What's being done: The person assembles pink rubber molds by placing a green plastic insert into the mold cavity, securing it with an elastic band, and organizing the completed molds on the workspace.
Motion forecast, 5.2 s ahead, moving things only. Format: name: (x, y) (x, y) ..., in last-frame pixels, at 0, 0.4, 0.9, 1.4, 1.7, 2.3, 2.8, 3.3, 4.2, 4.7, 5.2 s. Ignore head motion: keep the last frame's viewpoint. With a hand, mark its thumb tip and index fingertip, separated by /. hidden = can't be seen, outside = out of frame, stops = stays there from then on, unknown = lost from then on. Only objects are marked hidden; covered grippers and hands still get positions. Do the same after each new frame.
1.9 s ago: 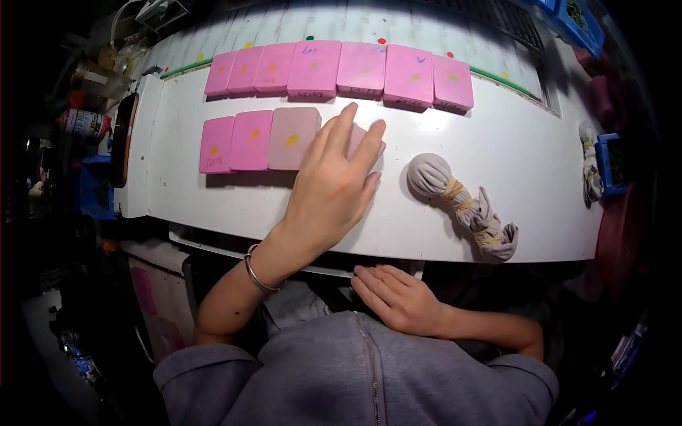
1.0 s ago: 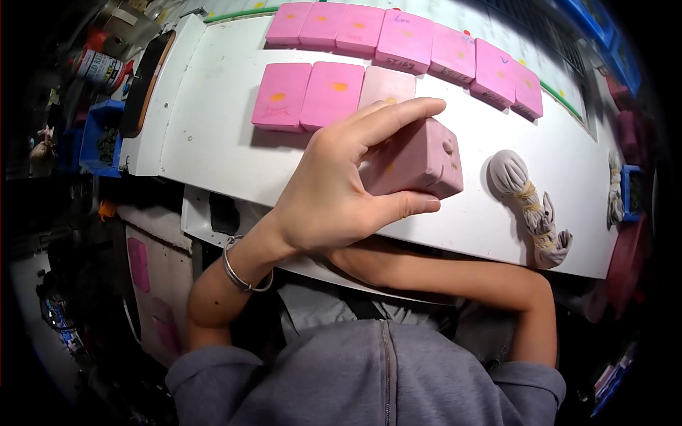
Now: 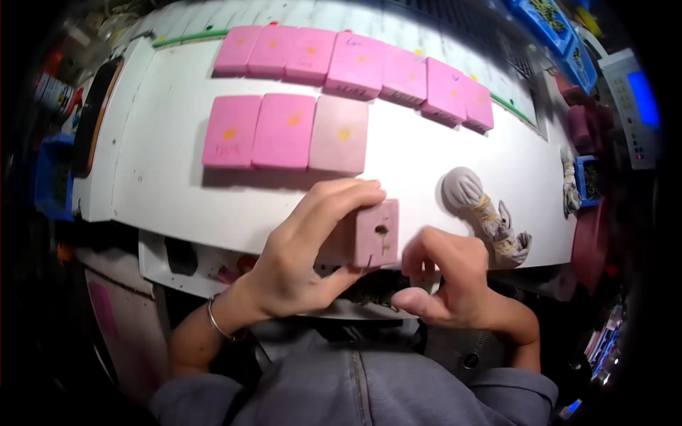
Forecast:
dusty pink rubber mold: (368, 234) (370, 248) (366, 242) (363, 236) (358, 233) (328, 224) (330, 228) (331, 228) (385, 224) stops
green ring casting: hidden hidden hidden hidden (353, 230) (329, 231) (343, 228) (344, 229) (383, 288) (392, 293) (378, 286)
left hand: (364, 258)/(383, 190) (354, 261)/(381, 206) (361, 264)/(377, 233) (366, 264)/(367, 228) (356, 266)/(346, 225) (332, 250)/(331, 186) (321, 253)/(312, 185) (313, 247)/(307, 184) (376, 294)/(386, 246) (390, 307)/(382, 252) (356, 296)/(367, 263)
right hand: (373, 307)/(404, 273) (362, 283)/(372, 248) (370, 277)/(373, 244) (374, 265)/(376, 246) (394, 237)/(407, 180) (358, 248)/(352, 221) (361, 243)/(361, 221) (364, 244)/(368, 227) (396, 317)/(409, 305) (405, 326)/(422, 303) (398, 319)/(405, 301)

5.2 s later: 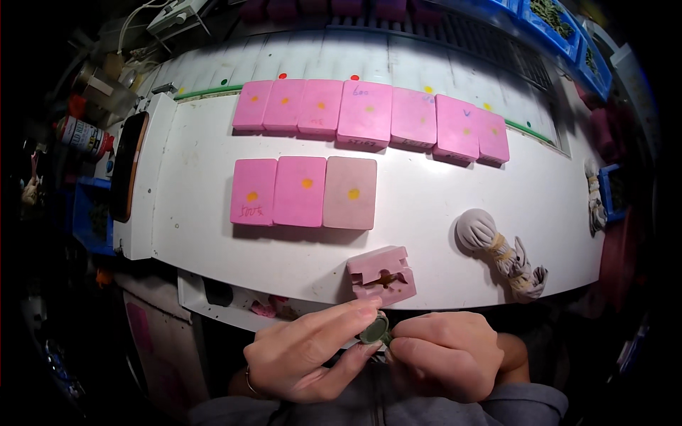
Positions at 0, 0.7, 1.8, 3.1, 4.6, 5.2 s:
dusty pink rubber mold: (380, 276) (380, 276) (380, 276) (401, 289) (405, 285) (405, 295)
tied cloth powder pouch: (499, 249) (499, 249) (499, 249) (499, 249) (470, 236) (420, 245)
left hand: (356, 337)/(363, 311) (372, 330)/(367, 305) (348, 314)/(352, 279) (364, 276)/(405, 285) (386, 222)/(421, 227) (379, 213)/(420, 218)
right hand: (394, 356)/(393, 344) (392, 340)/(389, 314) (496, 260)/(516, 217) (398, 385)/(361, 358) (488, 272)/(475, 230) (442, 282)/(427, 246)

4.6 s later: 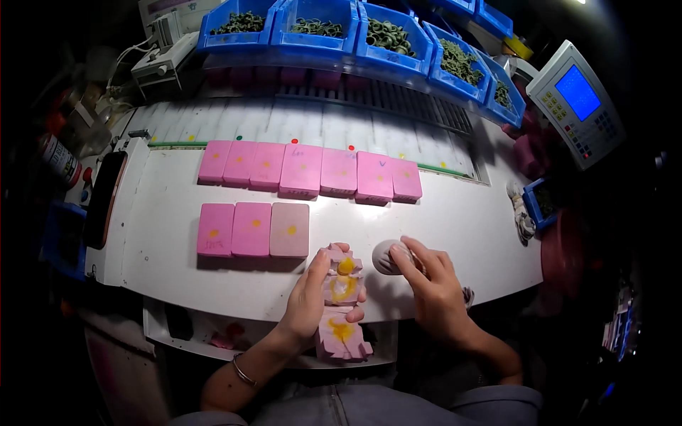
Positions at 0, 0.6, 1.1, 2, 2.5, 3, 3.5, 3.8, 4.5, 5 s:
dusty pink rubber mold: (342, 301) (345, 312) (347, 312) (337, 267) (341, 268) (358, 285) (360, 280) (361, 283) (327, 268) (153, 112)
tied cloth powder pouch: (392, 258) (347, 265) (352, 283) (347, 310) (349, 304) (383, 279) (402, 259) (428, 269) stops
left hand: (320, 251)/(350, 255) (315, 246)/(349, 249) (315, 247)/(351, 250) (331, 277)/(317, 228) (336, 272)/(320, 228) (360, 269)/(351, 247) (323, 255)/(357, 253) (321, 250)/(358, 248) (332, 287)/(341, 235) (157, 109)/(163, 115)
right hand: (415, 286)/(394, 252) (373, 296)/(352, 264) (373, 306)/(356, 286) (388, 328)/(343, 297) (388, 322)/(342, 290) (410, 300)/(388, 267) (422, 280)/(415, 247) (395, 316)/(392, 243) (333, 293)/(339, 252) (298, 279)/(296, 217)

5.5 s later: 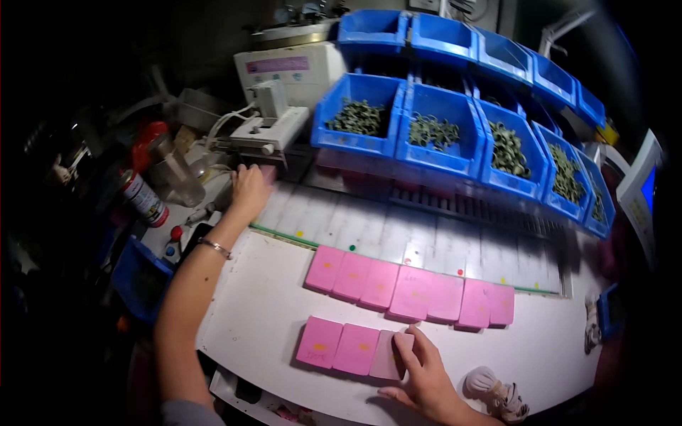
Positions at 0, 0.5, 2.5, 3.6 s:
bunch of pink rubber molds: (384, 173) (404, 189) (411, 194) (170, 412)
left hand: (270, 187)/(258, 177) (342, 185)/(333, 145) (394, 204)/(398, 177) outside/(146, 406)
right hand: (384, 393)/(401, 338) (450, 213)/(469, 197) (424, 214)/(425, 187) (200, 418)/(158, 373)

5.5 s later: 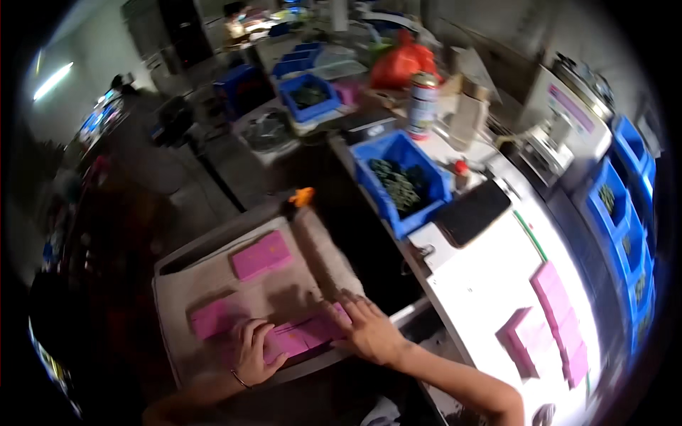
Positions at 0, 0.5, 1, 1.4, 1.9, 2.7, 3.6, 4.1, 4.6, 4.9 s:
dusty pink rubber mold: hidden (527, 352) (506, 382) (505, 397) (493, 390) (501, 371) (504, 370) (506, 367) (502, 364) (469, 419)
green ring casting: hidden hidden hidden hidden (524, 403) (519, 395) (521, 393) (521, 394) (547, 400) (535, 410)
left hand: (288, 356)/(273, 329) (405, 341)/(419, 300) (553, 387)/(540, 379) (551, 380)/(542, 392) (548, 345)/(542, 369) (551, 335)/(550, 351) (555, 339)/(552, 347) (556, 342)/(554, 348) (563, 371)/(545, 337) (524, 413)/(546, 398)
right hand: (333, 337)/(329, 300) (511, 377)/(554, 339) (521, 400)/(569, 368) (524, 404)/(562, 389) outside/(509, 421) (512, 414)/(525, 407) (513, 410)/(531, 403) (515, 409)/(529, 403) (542, 413)/(558, 408) (529, 422)/(547, 413)

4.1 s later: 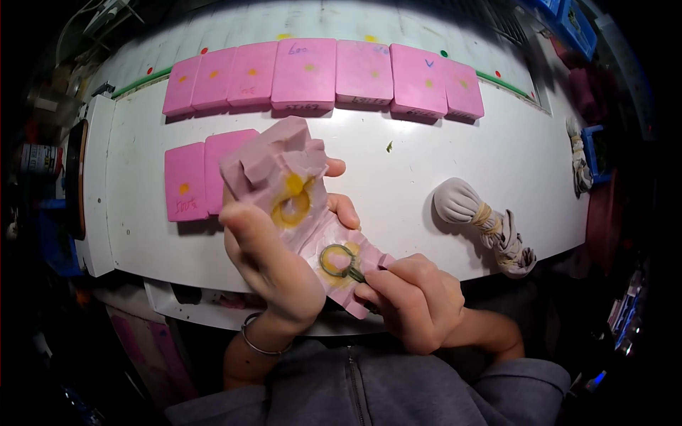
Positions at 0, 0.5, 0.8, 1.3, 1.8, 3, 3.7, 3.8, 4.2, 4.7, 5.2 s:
dusty pink rubber mold: (304, 215) (280, 223) (345, 308) (337, 317) (339, 312) (369, 318) (361, 215) (359, 197) (353, 199) (345, 206) (350, 210)
green ring casting: (339, 262) (398, 255) (390, 287) (381, 305) (379, 290) (410, 291) (444, 258) (447, 254) (496, 232) (524, 232) hidden
left hand: (193, 204)/(297, 149) (256, 268)/(248, 161) (377, 294)/(391, 247) (392, 313)/(392, 273) (387, 297)/(382, 267) (401, 292)/(414, 270) (290, 188)/(378, 197) (297, 182)/(381, 193) (300, 184)/(369, 197) (307, 201)/(354, 196) (326, 218)/(365, 192)
right hand: (360, 286)/(375, 265) (419, 279)/(453, 258) (407, 305)/(423, 290) (398, 334)/(410, 321) (418, 309)/(416, 271) (420, 280)/(399, 267) (455, 246)/(450, 237) (460, 239)/(455, 230) (514, 217)/(497, 213) (545, 215)/(522, 204) (558, 41)/(548, 25)

